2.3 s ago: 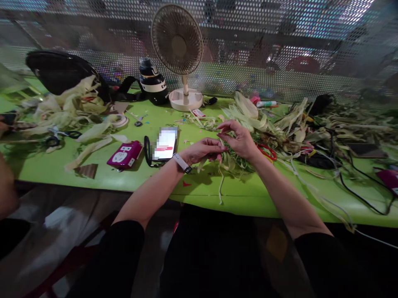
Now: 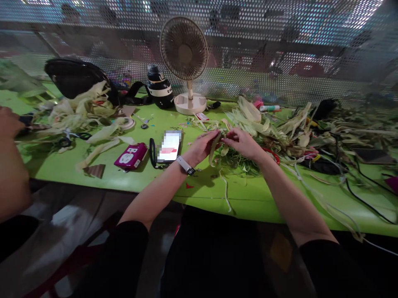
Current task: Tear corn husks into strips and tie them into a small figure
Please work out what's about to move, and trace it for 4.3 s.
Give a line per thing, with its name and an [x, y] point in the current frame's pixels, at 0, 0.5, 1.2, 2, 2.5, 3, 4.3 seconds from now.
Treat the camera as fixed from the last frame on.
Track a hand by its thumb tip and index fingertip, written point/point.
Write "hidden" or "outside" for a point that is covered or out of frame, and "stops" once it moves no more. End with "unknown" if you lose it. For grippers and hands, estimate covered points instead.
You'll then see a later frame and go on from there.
left hand: [219, 132]/[220, 133] [219, 128]/[217, 132] [225, 143]/[223, 144] [223, 138]/[222, 141] [227, 143]/[224, 146] [224, 137]/[220, 135] [231, 149]/[224, 152]
right hand: [221, 140]/[227, 140] [229, 136]/[229, 138] [229, 136]/[227, 139] [230, 133]/[228, 136] [231, 134]/[231, 137] [224, 147]/[221, 144] [222, 132]/[224, 138]

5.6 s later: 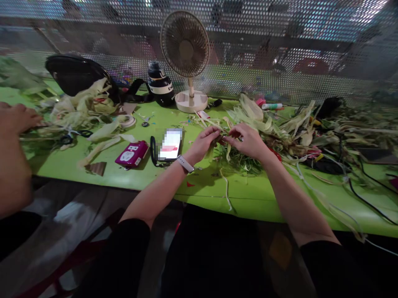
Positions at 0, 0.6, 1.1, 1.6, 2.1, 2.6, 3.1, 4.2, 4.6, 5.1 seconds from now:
knotted pale corn husk strips: [225, 138] [225, 140] [222, 140] [230, 132] [233, 128] [229, 125] [224, 132] [219, 131] [224, 132] [222, 129]
left hand: [223, 133]/[222, 134] [228, 140]/[225, 135] [228, 138]/[224, 139] unknown
right hand: [224, 139]/[229, 139] [227, 137]/[228, 137] [224, 139]/[219, 138] [226, 130]/[228, 134] [231, 127]/[228, 130] [232, 124]/[232, 128] [226, 133]/[225, 136] [223, 129]/[228, 133] [225, 129]/[231, 132] [222, 134]/[227, 134]

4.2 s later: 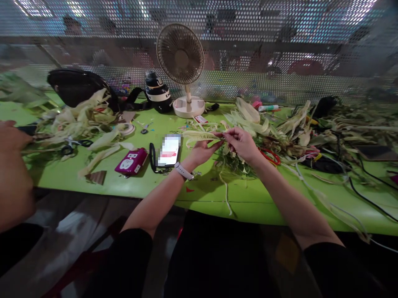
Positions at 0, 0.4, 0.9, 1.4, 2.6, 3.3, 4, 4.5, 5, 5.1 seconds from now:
knotted pale corn husk strips: [216, 136] [221, 136] [219, 134] [222, 124] [220, 129] [224, 134] [226, 134] [226, 135] [213, 133] [213, 134]
left hand: [227, 143]/[226, 137] [220, 140]/[222, 137] [220, 138]/[219, 138] [208, 124]/[205, 123] [217, 134]/[219, 130] [231, 142]/[225, 144] [233, 146]/[227, 145] [232, 147]/[222, 149] [215, 128]/[212, 130] [215, 129]/[212, 130]
right hand: [220, 134]/[226, 137] [221, 133]/[228, 136] [220, 139]/[225, 138] [226, 127]/[230, 132] [219, 135]/[223, 136] [222, 129]/[227, 137] [228, 127]/[230, 137] [222, 131]/[229, 139] [206, 148]/[212, 144] [206, 147]/[212, 149]

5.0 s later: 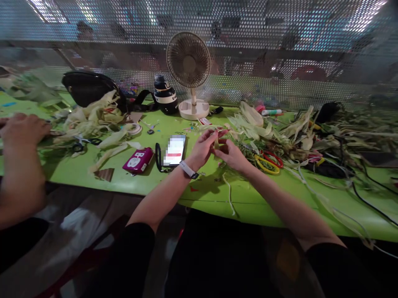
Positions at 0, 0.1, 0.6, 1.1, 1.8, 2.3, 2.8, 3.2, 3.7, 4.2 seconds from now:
knotted pale corn husk strips: [218, 135] [218, 136] [224, 135] [223, 141] [220, 143] [226, 139] [228, 137] [229, 140] [228, 143] [229, 144]
left hand: [220, 130]/[216, 132] [219, 131]/[216, 132] [224, 137]/[223, 136] [226, 139]/[225, 135] [224, 141]/[222, 138] [227, 144]/[226, 140] [225, 141]/[222, 135] [227, 143]/[222, 140] stops
right hand: [211, 149]/[216, 146] [211, 148]/[216, 150] [223, 139]/[226, 140] [222, 141]/[226, 138] [222, 146]/[219, 146] [227, 141]/[227, 142] [228, 139]/[229, 140] [227, 138]/[232, 141] [226, 143]/[228, 142] [227, 136]/[234, 138]

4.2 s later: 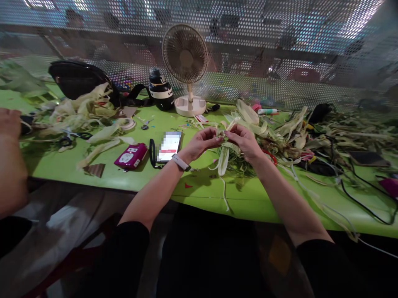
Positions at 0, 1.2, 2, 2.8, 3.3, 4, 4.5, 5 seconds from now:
knotted pale corn husk strips: [225, 141] [219, 141] [218, 140] [224, 143] [227, 138] [225, 138] [214, 134] [213, 130]
left hand: [222, 141]/[218, 137] [219, 143]/[216, 134] [214, 138]/[212, 135] [223, 153]/[222, 151] [224, 143]/[223, 138] [226, 140]/[221, 140] [216, 133]/[211, 132] [214, 130]/[209, 128]
right hand: [223, 132]/[229, 135] [223, 142]/[217, 132] [228, 149]/[226, 148] [220, 137]/[228, 140] [226, 126]/[232, 133] [224, 126]/[229, 133] [231, 123]/[229, 134] [215, 142]/[219, 143]

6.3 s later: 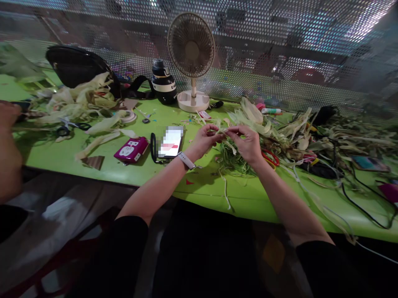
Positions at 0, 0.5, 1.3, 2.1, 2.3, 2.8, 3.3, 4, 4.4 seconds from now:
knotted pale corn husk strips: [223, 133] [223, 134] [225, 134] [228, 139] [228, 140] [230, 142] [233, 147] [225, 136] [225, 137]
left hand: [227, 135]/[217, 132] [229, 137]/[218, 133] [231, 137]/[217, 133] [228, 145]/[224, 142] [228, 146]/[224, 142] [235, 151]/[228, 148] [236, 159]/[236, 155] [229, 130]/[223, 139] [231, 132]/[219, 141]
right hand: [225, 131]/[225, 133] [225, 133]/[225, 135] [227, 131]/[232, 128] [229, 138]/[230, 139] [230, 139]/[230, 140] [230, 135]/[230, 135] [232, 127]/[229, 130] [227, 136]/[233, 140] [228, 132]/[230, 138]

